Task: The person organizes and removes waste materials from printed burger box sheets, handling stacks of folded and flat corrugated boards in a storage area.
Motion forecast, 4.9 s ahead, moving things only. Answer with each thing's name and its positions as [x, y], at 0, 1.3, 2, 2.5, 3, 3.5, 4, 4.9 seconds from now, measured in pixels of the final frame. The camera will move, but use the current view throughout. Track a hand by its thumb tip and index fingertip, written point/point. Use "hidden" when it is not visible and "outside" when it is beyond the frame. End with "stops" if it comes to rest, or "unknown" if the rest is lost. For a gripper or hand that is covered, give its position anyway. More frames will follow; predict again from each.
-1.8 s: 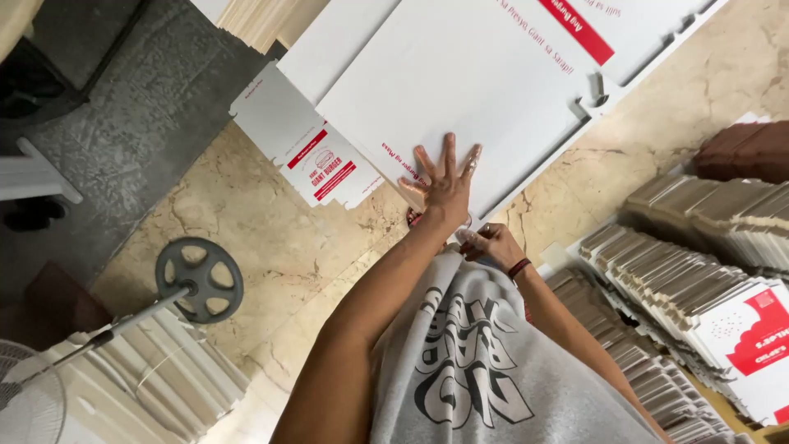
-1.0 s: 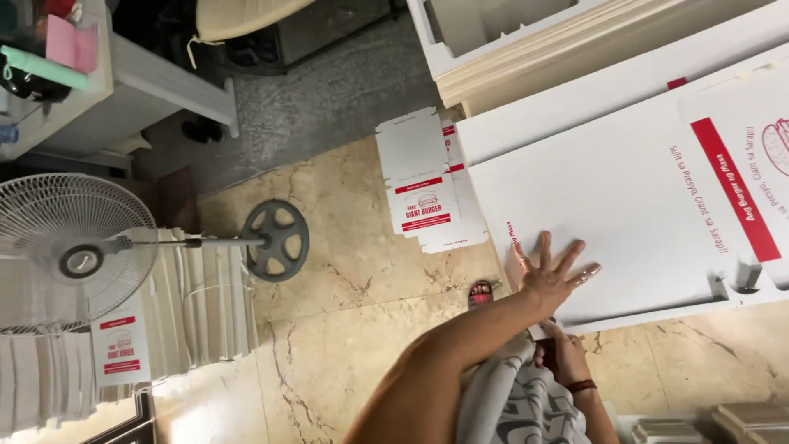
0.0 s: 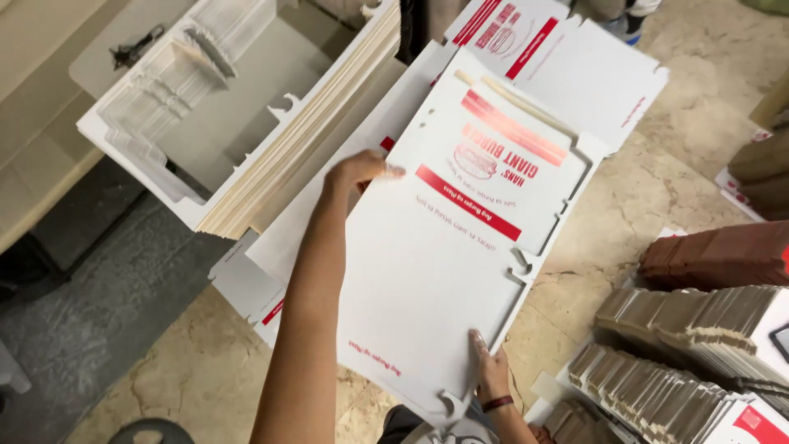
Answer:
bunch of die-cut white and red burger box sheets: [450, 241] [397, 249] [428, 217] [425, 209] [414, 231] [412, 228] [415, 220] [423, 213]
left hand: [406, 173]/[396, 178] [328, 211]/[333, 191] [422, 343]/[425, 343] [379, 314]/[330, 330] [514, 153]/[490, 116] [513, 139]/[488, 104] [550, 167]/[528, 135] [553, 164]/[535, 128]
right hand: [473, 337]/[473, 330] [439, 138]/[438, 121] [423, 121]/[400, 97] [498, 110]/[498, 94] [495, 108]/[495, 102] [507, 98]/[518, 95] [552, 144]/[557, 142] [568, 137]/[583, 158]

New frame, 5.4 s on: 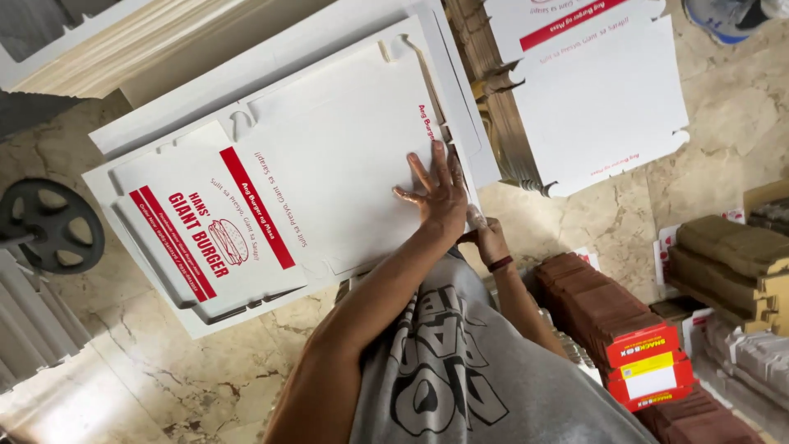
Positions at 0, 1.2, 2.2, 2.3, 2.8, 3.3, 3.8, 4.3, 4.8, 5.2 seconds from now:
left hand: [455, 216]/[453, 163] [449, 212]/[457, 157] [424, 212]/[440, 151] [424, 213]/[440, 151] [426, 204]/[442, 150] [317, 264]/[304, 211] [333, 262]/[315, 205] [317, 254]/[315, 205] [316, 257]/[315, 206] [313, 260]/[314, 206]
right hand: [469, 215]/[460, 227] [464, 208]/[475, 223] [450, 206]/[453, 231] [446, 206]/[453, 232] [458, 215]/[460, 227] [396, 252]/[391, 260] [346, 259]/[362, 266] [333, 263]/[335, 282] stops

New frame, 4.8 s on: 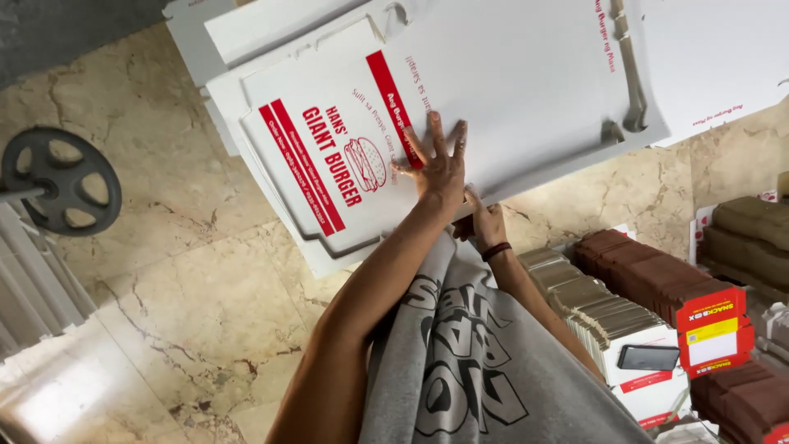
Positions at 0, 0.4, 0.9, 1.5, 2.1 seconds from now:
left hand: [448, 187]/[462, 125] [446, 189]/[464, 124] [444, 177]/[464, 126] [272, 141]/[209, 113] [245, 88]/[238, 73]
right hand: [464, 192]/[459, 217] [463, 197]/[463, 220] [464, 204]/[461, 217] [557, 201]/[556, 203] [626, 126]/[641, 106]

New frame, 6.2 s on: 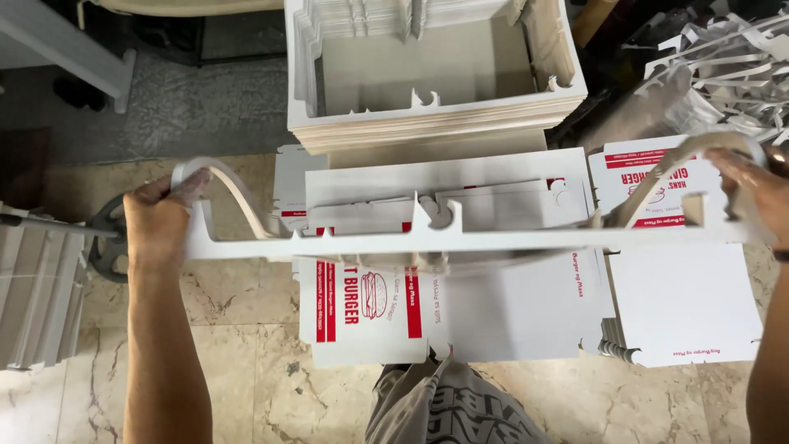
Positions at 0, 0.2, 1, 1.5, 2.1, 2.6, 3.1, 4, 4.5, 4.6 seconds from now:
bunch of die-cut white and red burger box sheets: [444, 286] [444, 286] [444, 286] [444, 286] [432, 282] [446, 289] [646, 300] [674, 257] [677, 247] [680, 251]
white cardboard waste frame bunch: [450, 241] [437, 128] [425, 54] [429, 71] stops
left hand: [209, 172]/[212, 180] [205, 61]/[198, 80] [301, 92]/[288, 117] [286, 103]/[240, 87] [317, 302]/[303, 293] [303, 289]/[296, 274] [550, 170]/[548, 157] [636, 155]/[633, 144] [641, 162]/[646, 122] [666, 171]/[687, 132]
right hand: [731, 188]/[715, 158] [708, 18]/[720, 40] [583, 75]/[601, 72] [618, 90]/[622, 82] [556, 249]/[581, 232] [606, 283]/[585, 258] [787, 427]/outside [709, 351]/[701, 362] [711, 348]/[717, 372] [723, 341]/[734, 350]

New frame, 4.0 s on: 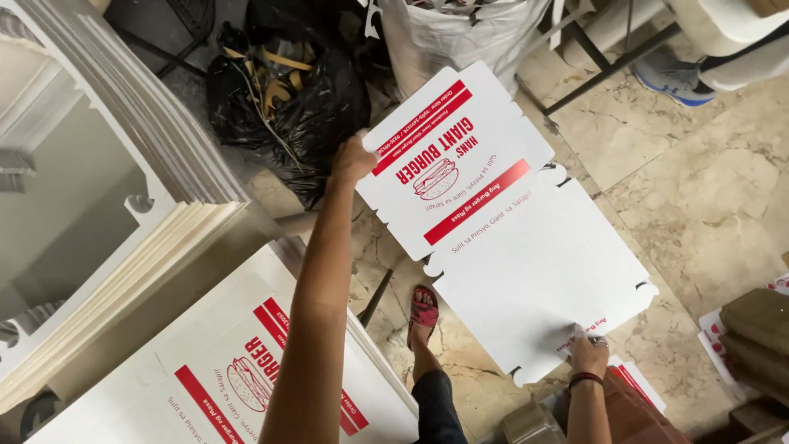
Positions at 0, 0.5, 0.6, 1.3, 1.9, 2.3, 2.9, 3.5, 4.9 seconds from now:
bunch of rectangular white and red burger box sheets: [210, 395] [210, 395] [210, 395] [289, 352] [275, 352] [262, 370] [263, 374] [271, 363] [243, 414]
left hand: [374, 155]/[370, 135] [384, 161]/[349, 117] [383, 198]/[352, 160] outside outside outside outside outside outside/[311, 412]
right hand: [577, 325]/[576, 336] [576, 323]/[596, 339] [572, 330]/[591, 329] [418, 368]/[428, 357] [397, 383]/[434, 370] [375, 424]/[398, 409] outside/[351, 422] outside/[388, 413] outside

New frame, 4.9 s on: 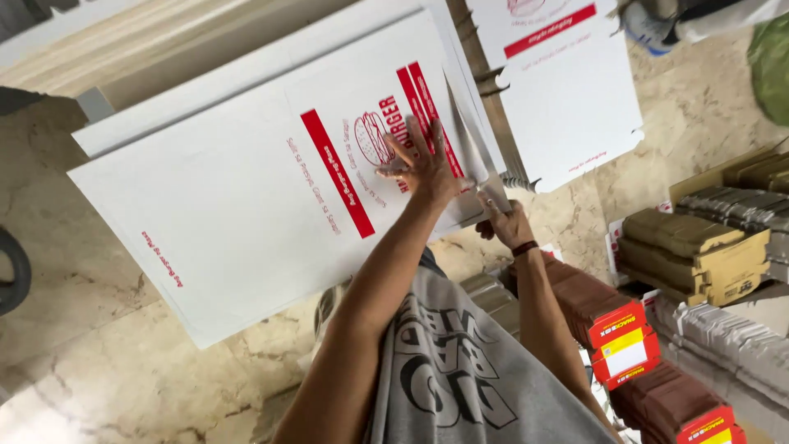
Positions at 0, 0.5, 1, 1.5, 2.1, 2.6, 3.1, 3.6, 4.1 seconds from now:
bunch of rectangular white and red burger box sheets: [302, 179] [307, 171] [299, 197] [287, 192] [295, 179] [308, 179] [312, 174] [319, 173] [320, 171]
left hand: [463, 188]/[435, 125] [446, 162]/[422, 108] [367, 81]/[349, 26] [412, 130]/[410, 97] [415, 120]/[405, 85] [406, 113]/[407, 86] [339, 255]/[372, 235] [357, 246]/[393, 231] [326, 255]/[366, 229]
right hand: [470, 202]/[480, 217] [494, 196]/[485, 214] [430, 81]/[450, 114] [445, 68]/[458, 79] [396, 67]/[418, 40] outside [372, 249]/[378, 258] [372, 244]/[376, 267] [375, 249]/[382, 250]

